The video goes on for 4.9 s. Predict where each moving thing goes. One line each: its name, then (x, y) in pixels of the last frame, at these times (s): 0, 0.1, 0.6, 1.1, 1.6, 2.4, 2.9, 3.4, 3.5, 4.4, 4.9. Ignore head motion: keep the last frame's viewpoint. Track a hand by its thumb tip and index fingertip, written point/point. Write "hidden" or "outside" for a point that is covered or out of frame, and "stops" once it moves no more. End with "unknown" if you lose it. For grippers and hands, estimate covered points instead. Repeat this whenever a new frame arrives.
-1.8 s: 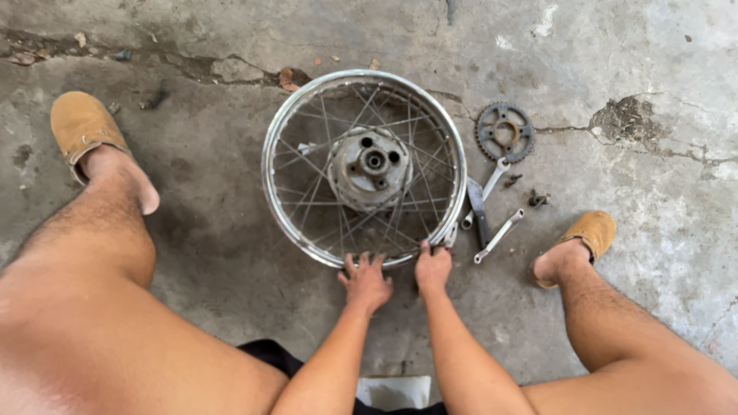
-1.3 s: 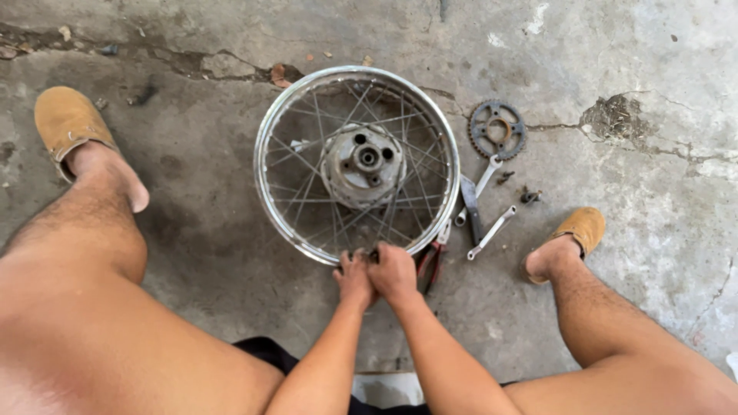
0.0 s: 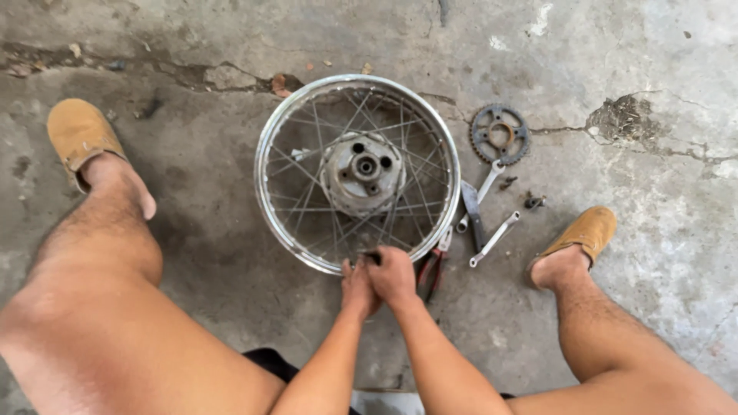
slim dark metal tool: (372, 257) (403, 253) (412, 251) (429, 255) (387, 257) (430, 248) (385, 260) (431, 249) (433, 247) (421, 252) (424, 251)
left hand: (382, 281)/(364, 255) (386, 288)/(376, 261) (387, 289)/(375, 264) (388, 289)/(377, 266) (389, 290)/(378, 264) (388, 290)/(380, 267) (364, 259)/(355, 262) (388, 289)/(380, 266) (388, 289)/(381, 266) (387, 275)/(383, 260) (385, 275)/(387, 263)
right hand: (367, 262)/(372, 260) (393, 244)/(395, 254) (400, 246)/(403, 253) (422, 249)/(424, 260) (377, 258)/(382, 261) (420, 244)/(425, 255) (380, 264)/(389, 266) (422, 245)/(420, 255) (422, 245)/(420, 256) (411, 240)/(415, 252) (417, 243)/(411, 254)

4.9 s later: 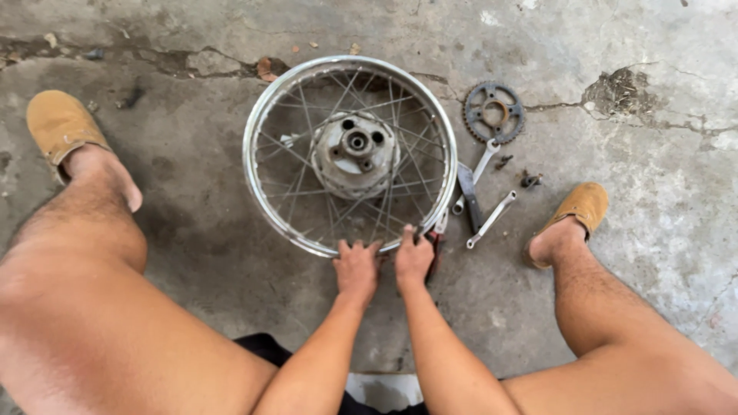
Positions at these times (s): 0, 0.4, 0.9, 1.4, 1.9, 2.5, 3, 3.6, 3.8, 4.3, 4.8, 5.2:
spoked metal motorcycle wheel: (351, 156) (352, 146) (335, 168) (307, 209) (296, 190) (308, 162) (309, 163) (310, 150) (321, 148) (323, 151) (321, 147) (312, 155)
slim dark metal tool: (417, 235) (436, 227) (506, 187) (456, 221) (428, 181) (416, 158) (434, 165) (409, 161) (418, 161) (451, 173) (443, 163) (430, 161)
left hand: (379, 258)/(380, 247) (389, 246)/(388, 237) (387, 248)/(391, 230) (359, 255)/(358, 223) (355, 261)/(332, 159) (346, 194)/(341, 132) (327, 195)/(346, 133) (343, 184)/(358, 119) (348, 179)/(358, 116) (359, 184)/(367, 118) (357, 179)/(369, 116) (358, 186)/(368, 132)
right hand: (410, 227)/(405, 238) (429, 215)/(427, 219) (490, 173)/(468, 179) (416, 219)/(424, 215) (377, 189)/(402, 189) (423, 175)/(428, 154) (405, 172)/(428, 169) (433, 162)/(427, 152) (440, 176)/(431, 153) (460, 177)/(439, 155) (439, 174)/(434, 146) (454, 171)/(434, 162)

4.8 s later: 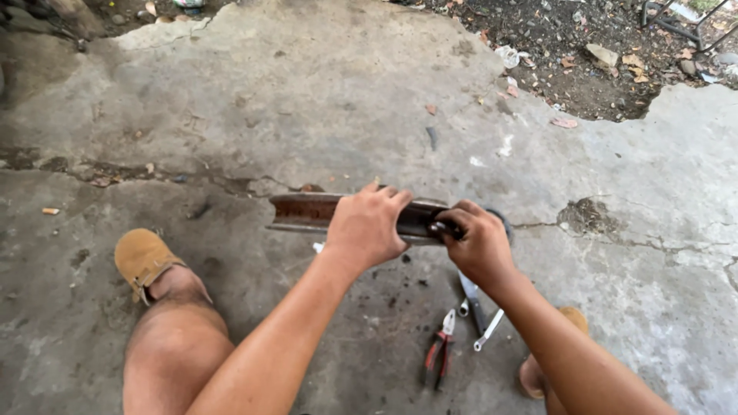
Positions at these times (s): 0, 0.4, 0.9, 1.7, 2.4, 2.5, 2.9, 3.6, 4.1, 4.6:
spoked metal motorcycle wheel: (381, 219) (377, 220) (380, 219) (375, 222) (379, 226) (380, 228) (379, 216) (370, 215) (384, 224) (394, 259)
slim dark metal tool: (444, 228) (437, 224) (438, 222) (457, 210) (449, 206) (448, 205) (432, 201) (432, 192) (457, 226) (484, 289)
left hand: (402, 230)/(406, 201) (403, 231)/(407, 206) (400, 228)/(408, 202) (419, 241)/(429, 202) (446, 247)/(434, 200) (449, 243)/(428, 198) (424, 216)/(422, 200) (417, 206)/(409, 192) (445, 223)/(428, 224) (473, 297)/(467, 299)
right hand: (443, 236)/(438, 218) (450, 229)/(440, 224) (443, 229)/(440, 220) (448, 221)/(456, 208) (444, 218)/(445, 200) (437, 216)/(440, 198) (433, 209)/(433, 203) (464, 271)/(459, 272) (439, 232)/(449, 227) (471, 282)/(479, 276)

